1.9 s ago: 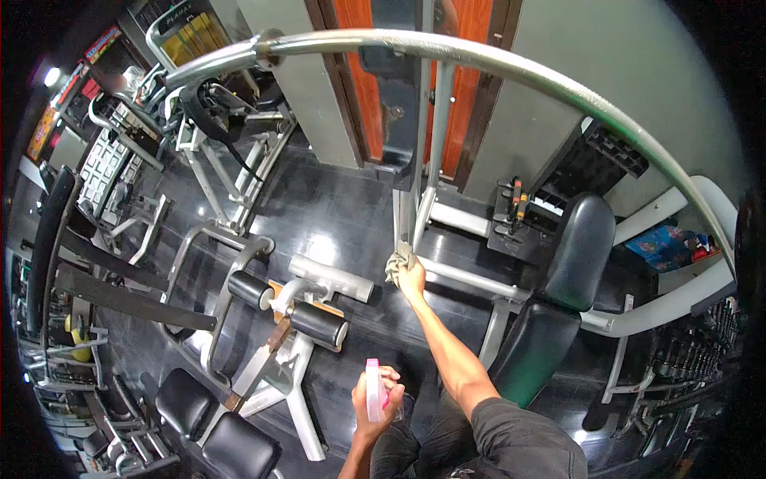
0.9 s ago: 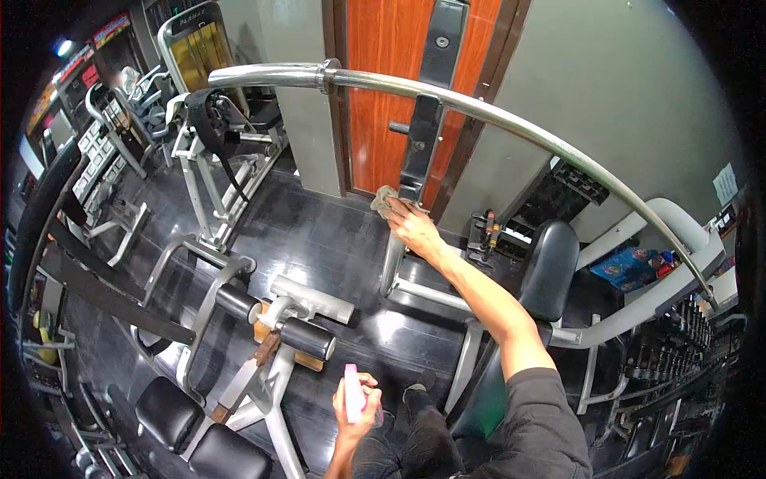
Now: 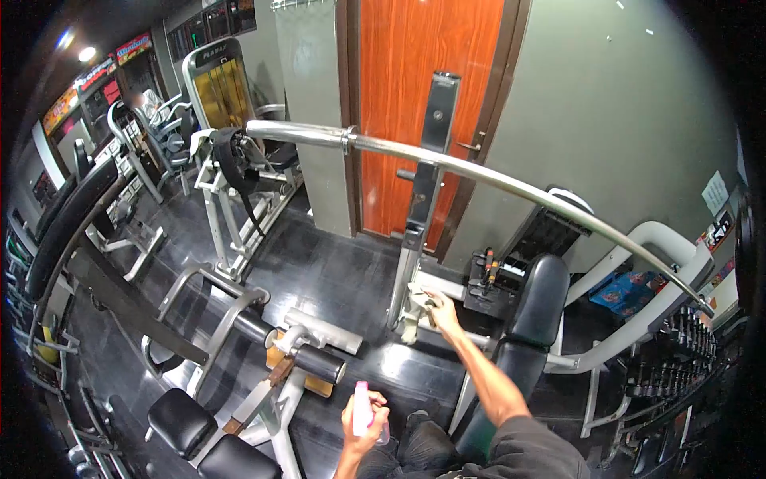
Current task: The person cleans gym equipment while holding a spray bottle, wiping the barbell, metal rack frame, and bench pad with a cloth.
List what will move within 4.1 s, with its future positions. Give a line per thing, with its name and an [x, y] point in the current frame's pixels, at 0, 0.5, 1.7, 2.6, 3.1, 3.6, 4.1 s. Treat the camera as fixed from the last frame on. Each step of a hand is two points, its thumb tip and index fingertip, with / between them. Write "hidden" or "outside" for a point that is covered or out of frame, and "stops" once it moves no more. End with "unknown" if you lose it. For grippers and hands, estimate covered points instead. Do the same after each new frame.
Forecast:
beige cleaning cloth: [416, 309] [493, 346] [458, 165] [448, 199] [473, 192] [590, 235] [453, 157]
clear spray bottle with pink nozzle: [365, 413] [384, 409] [410, 233] [394, 221] [398, 219] [409, 224] [399, 231]
left hand: [387, 406]/[376, 397] [407, 404]/[399, 391] [424, 226]/[420, 218] [408, 217]/[400, 208] [410, 215]/[404, 205] [424, 222]/[419, 212] [414, 229]/[411, 219]
right hand: [424, 304]/[422, 287] [507, 345]/[490, 335] [462, 178]/[456, 160] [443, 202]/[452, 185] [461, 197]/[467, 182] [596, 238]/[596, 231] [456, 167]/[460, 141]

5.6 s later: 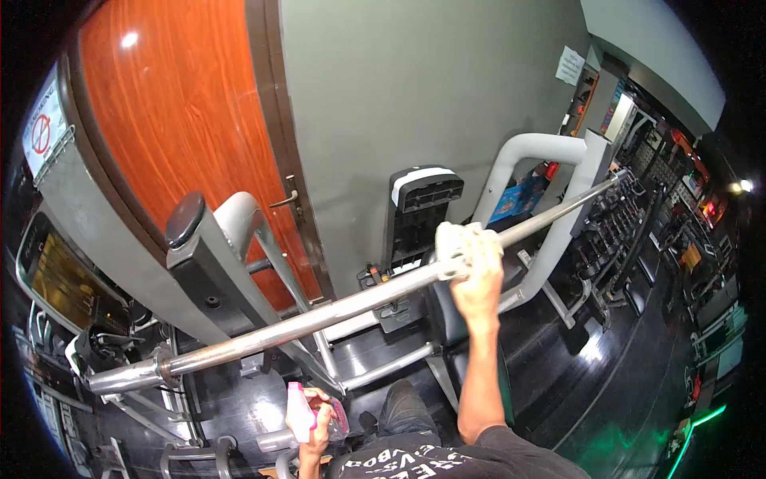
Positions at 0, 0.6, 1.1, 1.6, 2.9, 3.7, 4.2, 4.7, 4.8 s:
beige cleaning cloth: [460, 248] [479, 302] [408, 305] [476, 290] [379, 288] [408, 306] [463, 267] [485, 265] [467, 276]
clear spray bottle with pink nozzle: [312, 414] [320, 409] [323, 403] [320, 410] [313, 412] [315, 401] [319, 401] stops
left hand: [328, 403]/[314, 390] [337, 401]/[322, 385] [340, 393]/[326, 379] [335, 401]/[322, 386] [329, 400]/[314, 386] [330, 389]/[316, 376] unknown
right hand: [466, 257]/[466, 228] [477, 297]/[492, 268] [402, 321]/[408, 296] [471, 283]/[472, 275] [398, 286]/[371, 256] [400, 313]/[412, 305] [472, 263]/[463, 253] [487, 260]/[480, 246] [469, 274]/[465, 262]

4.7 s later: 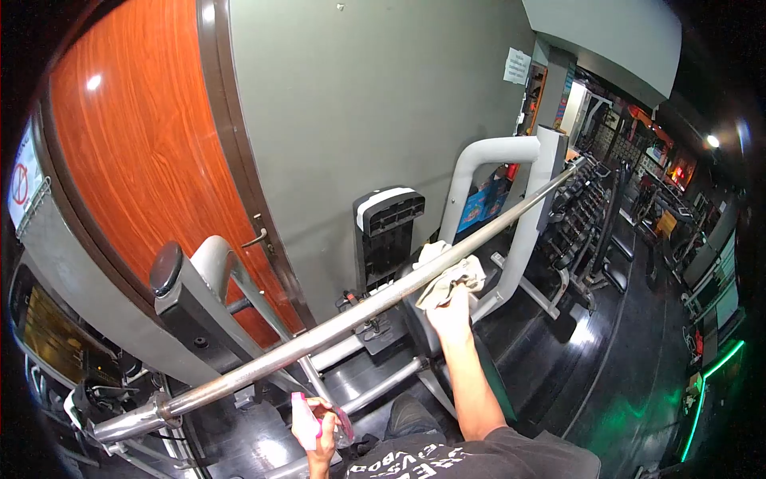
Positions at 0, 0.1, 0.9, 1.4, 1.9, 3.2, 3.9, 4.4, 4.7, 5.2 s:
beige cleaning cloth: [449, 275] [433, 288] [421, 292] [447, 256] [448, 247] [464, 353] [486, 405] [472, 450] [450, 442] [427, 407]
clear spray bottle with pink nozzle: [316, 423] [317, 423] [341, 409] [354, 417] [355, 411] [406, 415] [452, 478] outside outside [383, 435]
left hand: [332, 411]/[317, 399] [332, 411]/[318, 400] [358, 399]/[346, 386] [372, 406]/[361, 391] [377, 400]/[364, 385] [416, 403]/[396, 395] [458, 465]/[436, 460] outside outside/[420, 478] [382, 427]/[369, 426]
right hand: [450, 270]/[441, 258] [435, 286]/[429, 276] [432, 301]/[430, 272] [446, 267]/[453, 243] [449, 252]/[452, 230] [469, 343]/[456, 340] [492, 405]/[476, 400] [473, 443]/[460, 446] [452, 435]/[440, 437] [429, 404]/[422, 405]

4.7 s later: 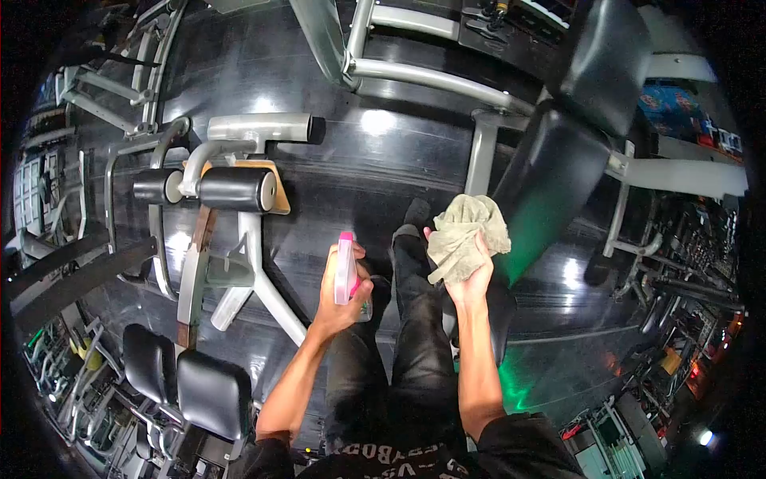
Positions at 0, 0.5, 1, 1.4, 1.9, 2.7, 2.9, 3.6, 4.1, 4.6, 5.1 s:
beige cleaning cloth: [467, 236] [475, 151] [467, 141] [492, 132] [366, 50] [411, 65] [363, 49] [478, 77] [364, 55] [421, 66] [469, 77]
clear spray bottle with pink nozzle: [349, 275] [379, 122] [388, 106] [442, 104] [375, 91] [383, 98] [369, 91] [373, 83] [372, 88] [375, 87] [377, 94]
left hand: [374, 279]/[360, 249] [391, 109]/[372, 94] [401, 97]/[394, 96] [454, 101]/[450, 97] [388, 89]/[383, 79] [398, 97]/[391, 87] [386, 92]/[377, 83] [384, 82]/[377, 71] [382, 87]/[375, 75] stops
right hand: [482, 229]/[460, 209] [483, 150]/[472, 143] [471, 136]/[464, 134] [498, 129]/[491, 126] [370, 61]/[373, 43] [397, 66]/[399, 50] [364, 50]/[367, 45] [479, 79]/[485, 84] [375, 59]/[376, 63] [412, 68]/[416, 72] [462, 81]/[461, 69]

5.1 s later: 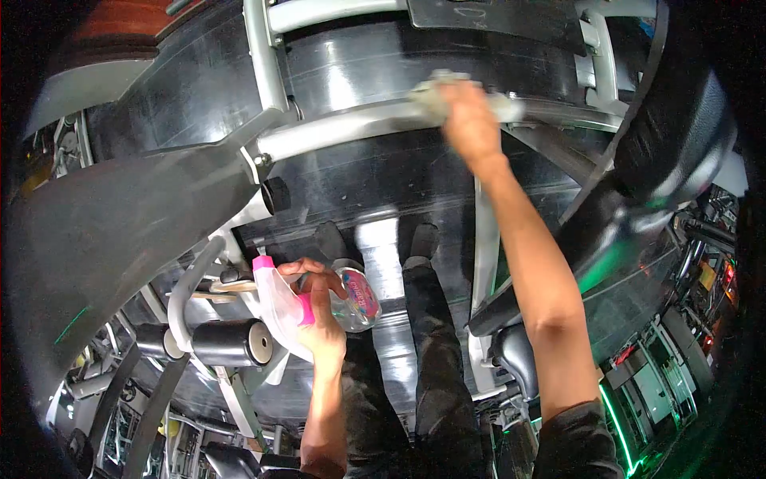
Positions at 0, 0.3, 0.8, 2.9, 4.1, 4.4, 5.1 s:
beige cleaning cloth: [452, 98] [356, 119] [459, 113] [466, 135] [402, 113] [340, 143] [448, 319]
clear spray bottle with pink nozzle: [311, 302] [317, 312] [316, 317] [301, 358] [275, 372] [307, 385] [373, 416]
left hand: [321, 273]/[299, 259] [321, 285]/[296, 272] [322, 291]/[298, 276] [321, 334]/[287, 317] [281, 353]/[255, 339] [313, 372]/[285, 359] [379, 402]/[366, 397]
right hand: [443, 108]/[435, 86] [337, 122]/[331, 113] [464, 138]/[456, 103] [502, 111]/[488, 103] [396, 127]/[386, 97] [356, 148]/[333, 134] [474, 298]/[443, 293]

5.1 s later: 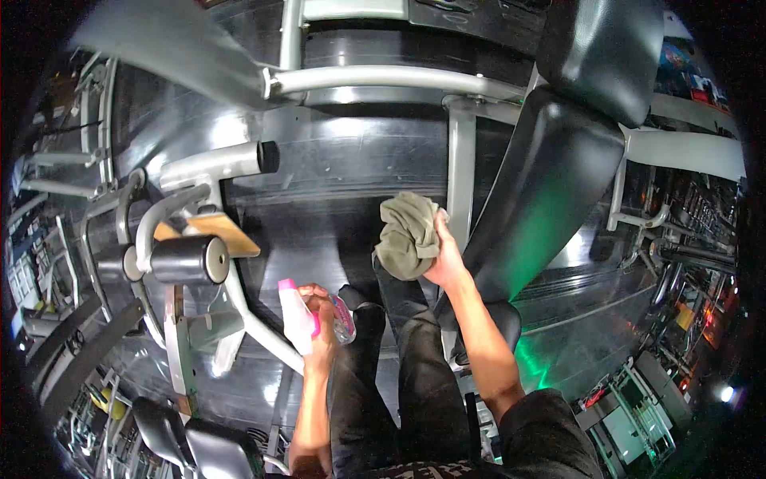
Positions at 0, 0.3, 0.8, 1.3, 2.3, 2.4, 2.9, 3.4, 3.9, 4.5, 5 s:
beige cleaning cloth: [408, 236] [402, 310] outside outside hidden hidden hidden hidden hidden hidden hidden
clear spray bottle with pink nozzle: [314, 319] [298, 394] outside hidden hidden hidden hidden hidden hidden hidden hidden
left hand: [324, 301]/[311, 286] [316, 382]/[304, 369] outside unknown
right hand: [435, 211]/[405, 208] [410, 315]/[398, 287] outside unknown

